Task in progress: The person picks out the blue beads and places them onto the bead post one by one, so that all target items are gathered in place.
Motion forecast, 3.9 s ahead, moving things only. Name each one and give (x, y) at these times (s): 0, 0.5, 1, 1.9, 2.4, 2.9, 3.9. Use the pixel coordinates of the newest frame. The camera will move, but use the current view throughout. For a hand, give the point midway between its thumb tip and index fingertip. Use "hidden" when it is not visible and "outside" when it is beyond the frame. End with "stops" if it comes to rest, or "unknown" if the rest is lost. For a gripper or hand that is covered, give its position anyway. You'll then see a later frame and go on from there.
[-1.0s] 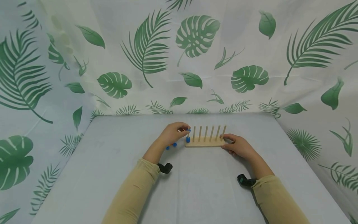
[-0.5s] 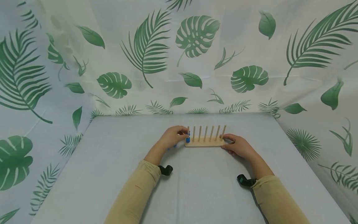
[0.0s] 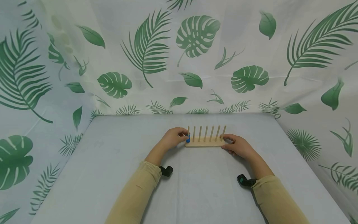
left hand: (195, 136) (195, 137) (189, 134) (173, 138) (173, 140) stops

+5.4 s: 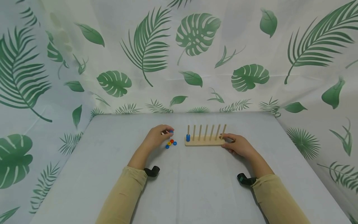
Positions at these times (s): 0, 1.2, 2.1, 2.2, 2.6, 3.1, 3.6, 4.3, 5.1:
blue bead: (172, 132) (187, 123) (189, 127) (188, 128) (188, 131) stops
left hand: (179, 132) (195, 123) (196, 126) (196, 127) (196, 130) (195, 133) (196, 133) (184, 133) (172, 139)

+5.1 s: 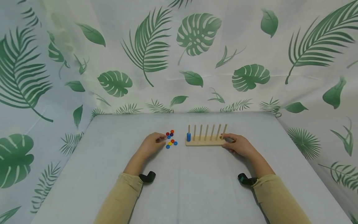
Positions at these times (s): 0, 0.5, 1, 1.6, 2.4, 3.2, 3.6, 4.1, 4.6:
blue bead: (169, 137) (169, 137) (168, 137) (169, 136) (171, 134) (178, 124) (185, 123) (189, 124) (189, 126)
left hand: (173, 139) (175, 137) (175, 137) (175, 137) (177, 134) (185, 125) (192, 124) (196, 125) (196, 127)

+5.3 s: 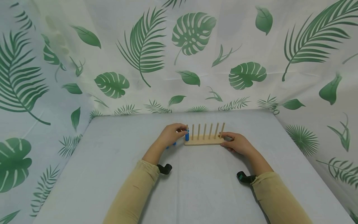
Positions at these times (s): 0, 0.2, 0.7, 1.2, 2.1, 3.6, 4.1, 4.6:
blue bead: (167, 147) (167, 147) (167, 147) (167, 147) (166, 145) (165, 141) (165, 141) (165, 138)
left hand: (194, 130) (194, 131) (193, 132) (182, 137) (176, 143) (172, 141) stops

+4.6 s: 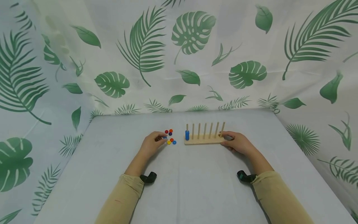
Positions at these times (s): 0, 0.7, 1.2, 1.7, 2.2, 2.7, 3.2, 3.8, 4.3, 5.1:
blue bead: (165, 138) (174, 130) (181, 123) (186, 123) (187, 125) (187, 130) stops
left hand: (173, 138) (181, 129) (189, 123) (194, 123) (195, 125) (195, 126) (193, 129) (180, 140) stops

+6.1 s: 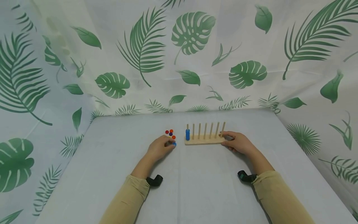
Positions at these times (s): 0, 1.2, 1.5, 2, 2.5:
blue bead: (175, 144) (181, 127) (185, 123) (187, 123) (188, 128)
left hand: (181, 144) (188, 128) (191, 124) (195, 125) (194, 128)

